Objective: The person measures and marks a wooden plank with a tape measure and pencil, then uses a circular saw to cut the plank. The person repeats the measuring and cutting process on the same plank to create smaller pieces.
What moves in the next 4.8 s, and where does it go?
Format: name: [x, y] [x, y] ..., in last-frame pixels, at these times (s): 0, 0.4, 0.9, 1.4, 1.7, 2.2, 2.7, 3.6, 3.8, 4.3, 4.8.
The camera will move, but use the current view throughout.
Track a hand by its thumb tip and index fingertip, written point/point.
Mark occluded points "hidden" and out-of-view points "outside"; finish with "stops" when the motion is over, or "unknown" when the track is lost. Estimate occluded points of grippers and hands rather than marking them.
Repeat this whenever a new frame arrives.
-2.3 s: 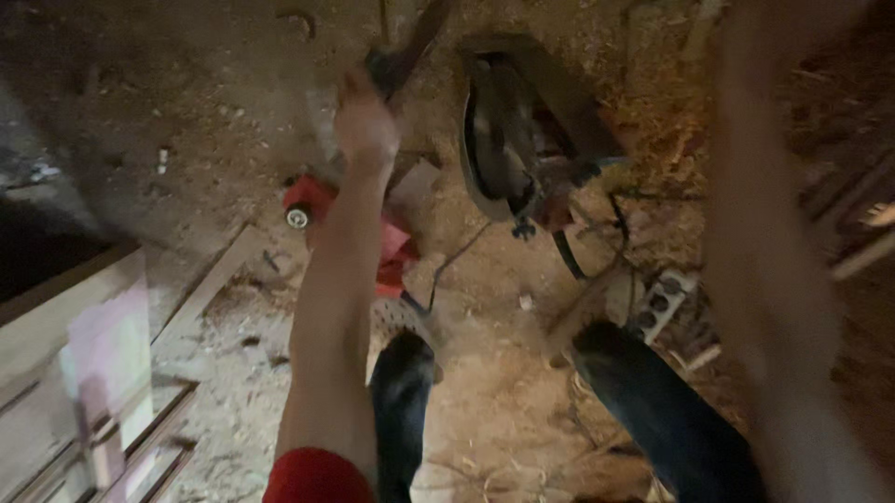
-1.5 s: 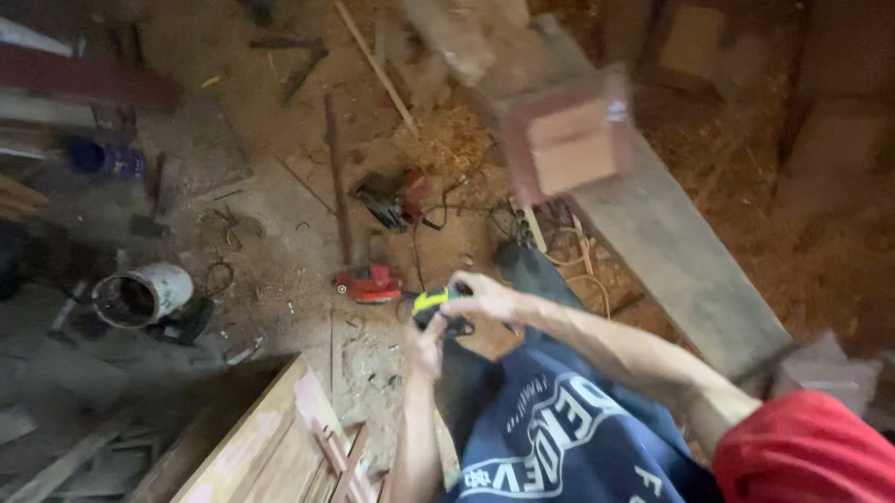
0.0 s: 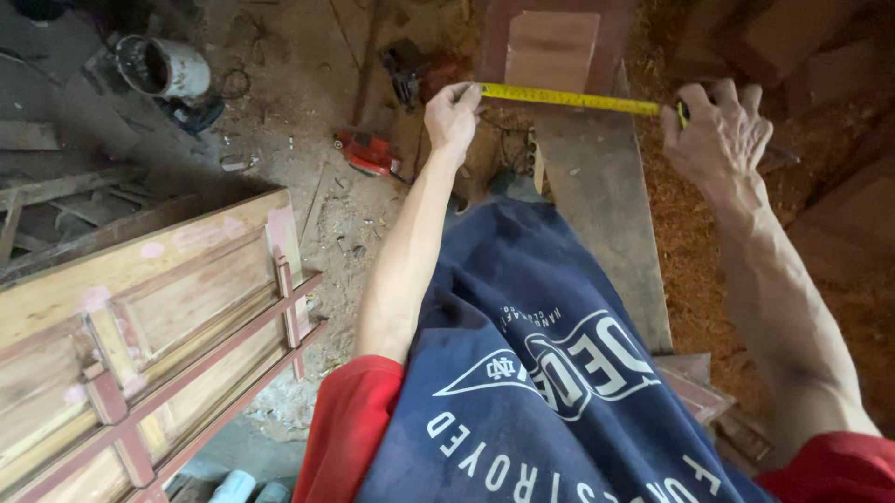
yellow and black tape measure: [685, 115] [675, 105] [678, 98] [679, 97] [657, 95] [634, 91] [635, 92] [633, 86] stops
dark pencil: [780, 154] [771, 140] [770, 132] [772, 130] [751, 123] [728, 120] hidden hidden hidden hidden hidden
left hand: [473, 86]/[474, 86] [469, 84]/[467, 80] [469, 87]/[464, 82] [474, 83]/[467, 80] [479, 81]/[470, 81] [488, 92]/[471, 87] [584, 123]/[559, 82] [571, 136]/[568, 87] [573, 139]/[566, 84] [575, 141]/[561, 84] [581, 143]/[566, 83]
right hand: [665, 111]/[683, 101] [666, 103]/[678, 97] [665, 95]/[680, 91] [665, 94]/[680, 93] [642, 90]/[656, 81] [617, 96]/[634, 81] [621, 95]/[639, 83] [620, 89]/[638, 76] [621, 88]/[635, 75] [615, 84]/[624, 68] [623, 86]/[629, 69]

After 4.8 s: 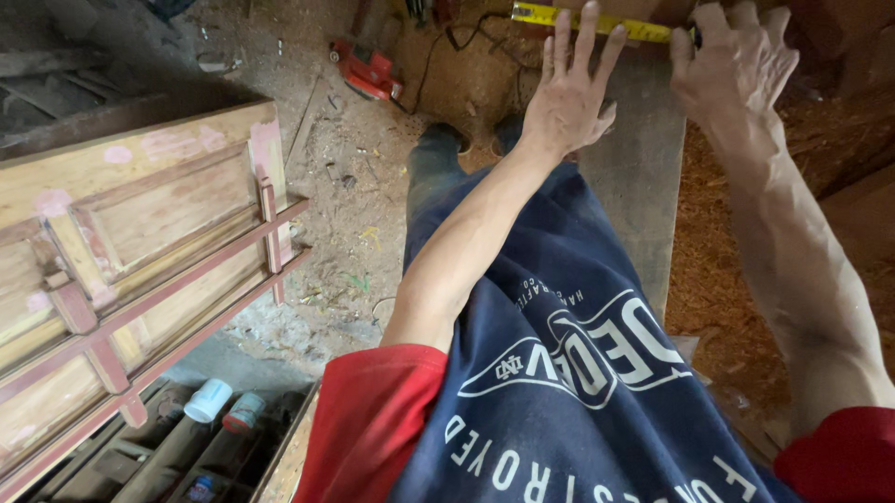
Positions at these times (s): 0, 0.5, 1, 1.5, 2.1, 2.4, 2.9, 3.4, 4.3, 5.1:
yellow and black tape measure: [696, 38] [728, 52] [745, 73] [740, 69] [709, 52] [712, 41] [704, 34] [699, 39] [706, 58] outside
dark pencil: hidden [823, 112] [840, 107] [860, 101] [715, 106] [699, 90] [695, 71] [701, 71] [772, 86] outside
left hand: [617, 102]/[621, 22] [642, 120]/[683, 34] [648, 120]/[694, 34] [643, 115]/[692, 25] [604, 103]/[649, 13] [603, 99]/[652, 7] [602, 99]/[650, 3] [601, 98]/[645, 5] [604, 98]/[651, 5] [637, 37]/outside
right hand: [688, 41]/[703, 18] [718, 35]/[752, 12] [778, 34]/[795, 36] [843, 78]/[846, 83] [695, 72]/[709, 63] [683, 54]/[696, 49] [681, 44]/[693, 41] [682, 41]/[693, 39] [757, 22]/[769, 11] outside

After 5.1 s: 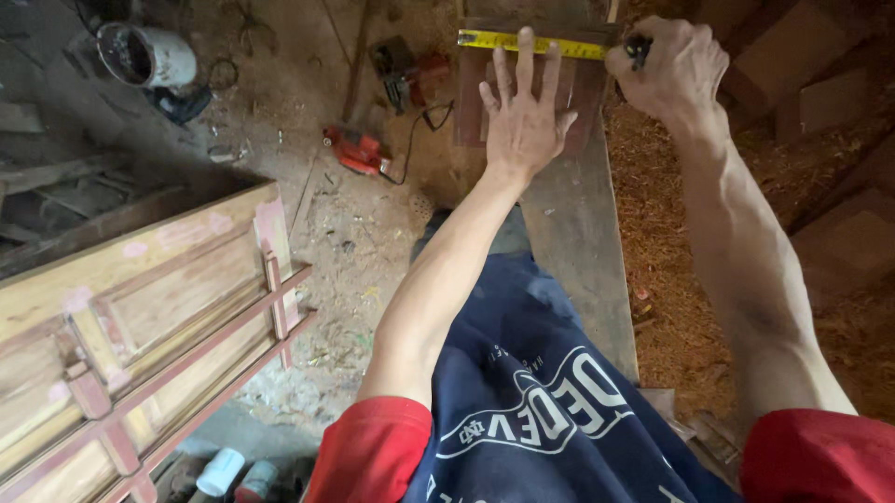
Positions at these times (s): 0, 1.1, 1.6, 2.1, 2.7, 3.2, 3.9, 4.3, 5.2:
yellow and black tape measure: [633, 54] [634, 64] [634, 66] [641, 73] [654, 76] [649, 69] [631, 73] [633, 71] [632, 60]
dark pencil: [638, 47] hidden [710, 19] [717, 24] [724, 31] [723, 16] [672, 78] [679, 86] [653, 92]
left hand: [574, 112]/[553, 44] [584, 129]/[566, 48] [598, 127]/[589, 41] [581, 137]/[587, 54] [601, 136]/[613, 55] [602, 130]/[610, 51] [577, 111]/[575, 34] [582, 110]/[578, 34] [584, 110]/[579, 36]
right hand: [627, 48]/[639, 44] [625, 55]/[650, 41] [643, 52]/[671, 43] [631, 62]/[658, 51] [659, 62]/[688, 54] [651, 57]/[680, 44] [642, 54]/[640, 23] [648, 64]/[643, 60] [639, 70]/[639, 68]

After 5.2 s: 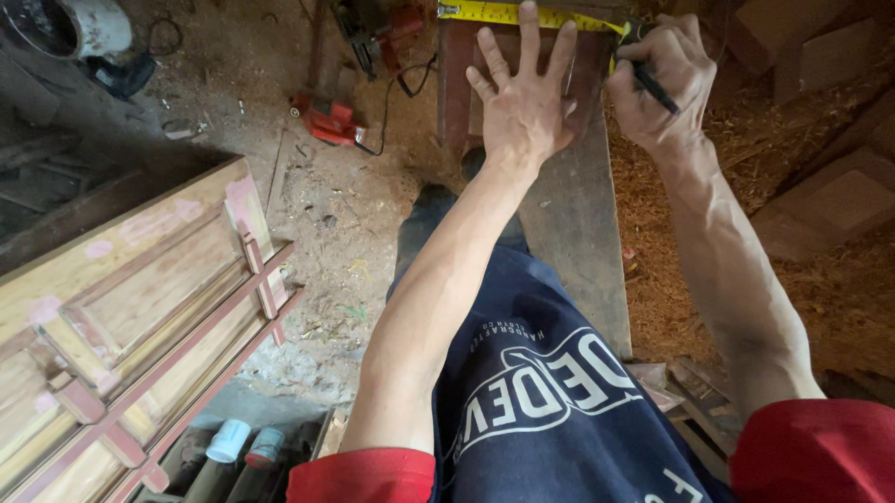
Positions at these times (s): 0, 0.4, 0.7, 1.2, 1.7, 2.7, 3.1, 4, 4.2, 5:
yellow and black tape measure: [626, 45] [632, 49] [635, 45] [635, 66] [630, 175] [610, 205] stops
dark pencil: [652, 87] [659, 84] [667, 82] [678, 81] [654, 177] [681, 106] [680, 116] [672, 93] [677, 105] [705, 56]
square reddish wooden panel: [522, 77] [522, 77] [522, 77] [522, 77] [522, 77] [544, 74] [544, 81] [543, 83] [545, 70] [539, 54]
left hand: [574, 101]/[570, 20] [577, 103]/[575, 19] [576, 109]/[578, 23] [578, 112]/[579, 25] [487, 116]/[461, 79] [562, 124]/[541, 54] [559, 121]/[538, 55] [559, 117]/[539, 50] [561, 115]/[539, 45] [565, 113]/[542, 36]
right hand: [637, 61]/[637, 59] [650, 61]/[643, 56] [651, 62]/[645, 60] [655, 45]/[668, 17] [614, 179]/[648, 144] [658, 106]/[660, 103] [649, 112]/[644, 110] [643, 98]/[646, 105] [643, 98]/[640, 98] [651, 50]/[650, 57]

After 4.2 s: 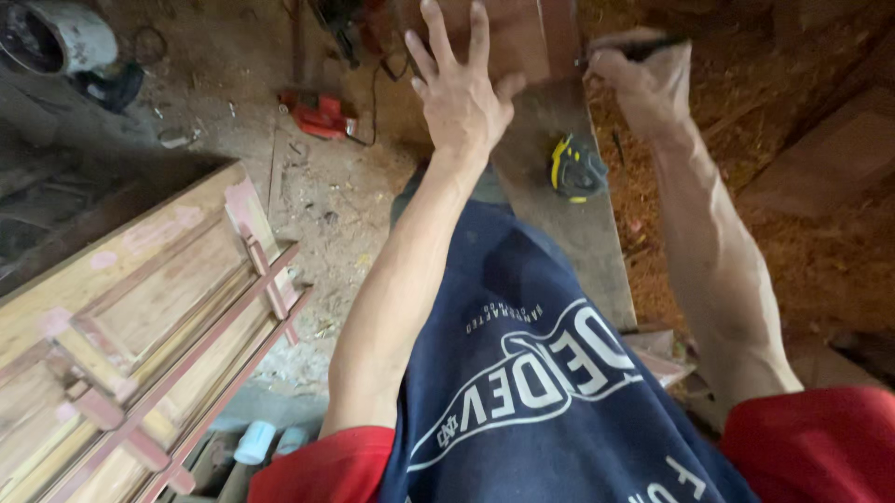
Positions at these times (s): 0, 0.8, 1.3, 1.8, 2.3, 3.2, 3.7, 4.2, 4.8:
yellow and black tape measure: [578, 169] [578, 169] [578, 169] [578, 169] [578, 169] [454, 217] [375, 137] [370, 115] [370, 115]
dark pencil: [636, 50] outside outside outside [674, 78] [363, 246] hidden hidden hidden
red and grey circular saw: [352, 25] [352, 25] [352, 25] [352, 25] [352, 25] [352, 25] [352, 25] [352, 25] [412, 199]
square reddish wooden panel: [496, 35] [486, 19] [485, 37] [485, 25] [487, 18] [532, 113] stops
left hand: [517, 81]/[479, 6] [521, 77]/outside [522, 83]/[480, 2] [522, 81]/[483, 0] [525, 71]/outside [367, 242]/[365, 236] [379, 232]/[379, 228] [388, 228]/[384, 225] [345, 248]/[341, 242]
right hand: [599, 48]/[596, 49] outside/[599, 1] outside outside [623, 83]/[620, 81] [400, 280]/[408, 236] [315, 176]/[311, 141] [338, 159]/[331, 132] [352, 246]/[354, 222]

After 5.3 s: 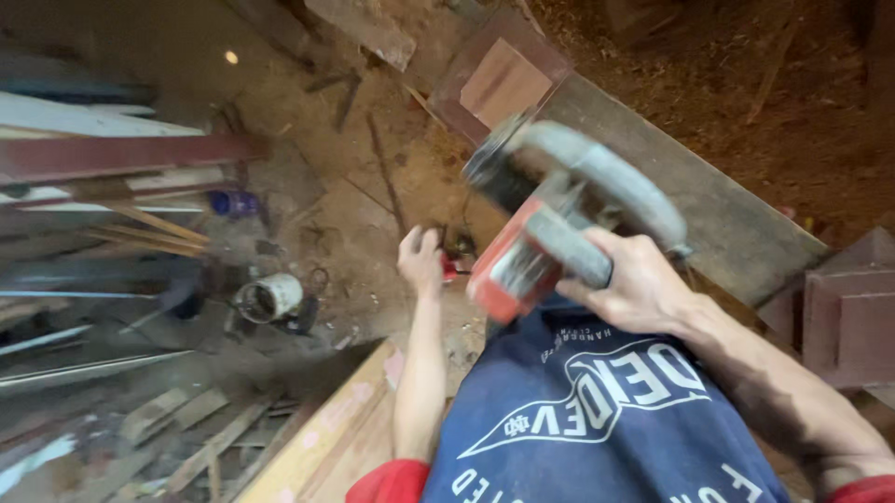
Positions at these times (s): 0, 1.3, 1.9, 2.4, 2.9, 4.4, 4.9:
red and grey circular saw: [566, 217] [558, 198] [551, 196] [553, 191] [551, 183] [547, 172] [539, 163]
square reddish wooden panel: [502, 81] [535, 74] [546, 62] [540, 58] [529, 52] [525, 52] [518, 46]
left hand: [431, 234]/[420, 228] [510, 167]/[493, 116] [524, 163]/[503, 113] [524, 164]/[502, 114] [518, 159]/[500, 113] [527, 156]/[510, 116] [537, 155]/[520, 115]
right hand: [567, 291]/[569, 257] [599, 186]/[599, 167] [597, 176]/[587, 154] [584, 167]/[587, 150] [590, 156]/[579, 136] [590, 134]/[570, 112] [578, 129]/[566, 105]

